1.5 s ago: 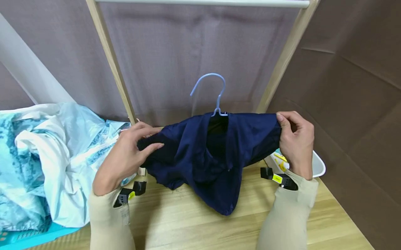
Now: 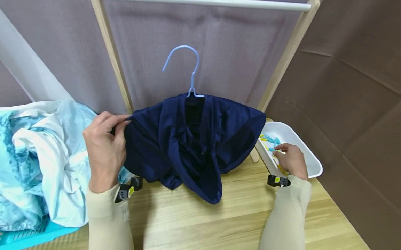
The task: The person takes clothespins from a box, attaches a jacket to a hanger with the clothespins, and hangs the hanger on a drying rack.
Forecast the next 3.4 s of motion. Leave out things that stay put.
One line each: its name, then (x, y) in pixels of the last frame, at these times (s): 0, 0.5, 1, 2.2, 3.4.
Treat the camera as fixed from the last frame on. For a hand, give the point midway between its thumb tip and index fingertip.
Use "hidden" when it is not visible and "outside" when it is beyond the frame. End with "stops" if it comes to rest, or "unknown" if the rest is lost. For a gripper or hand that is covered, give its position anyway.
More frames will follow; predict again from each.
yellow clothespin: hidden hidden (276, 155) (271, 115) (257, 110)
right hand: (279, 150) (281, 157) (280, 156) (277, 112) unknown

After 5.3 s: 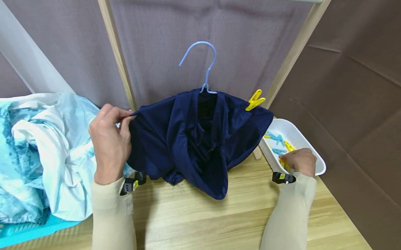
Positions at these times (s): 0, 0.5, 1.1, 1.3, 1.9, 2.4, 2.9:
navy jacket on a blue hanger: (199, 138) (199, 138) (199, 138) (199, 138) (198, 139) (190, 142) hidden
yellow clothespin: (284, 165) (286, 151) (284, 130) (282, 121) (245, 120) (187, 123) hidden
right hand: (289, 158) (287, 141) (284, 126) (286, 117) (254, 115) (192, 122) unknown

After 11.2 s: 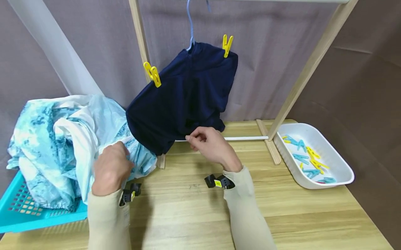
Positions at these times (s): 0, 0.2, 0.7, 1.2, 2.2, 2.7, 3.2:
light blue and white jacket on a pink hanger: (75, 147) (76, 147) (81, 138) (80, 133) (93, 137) (111, 147) (109, 144)
left hand: (137, 161) (135, 165) (128, 148) (143, 149) (79, 136) unknown
right hand: (195, 141) (196, 140) (165, 151) (143, 156) (157, 151) (155, 156) (157, 149)

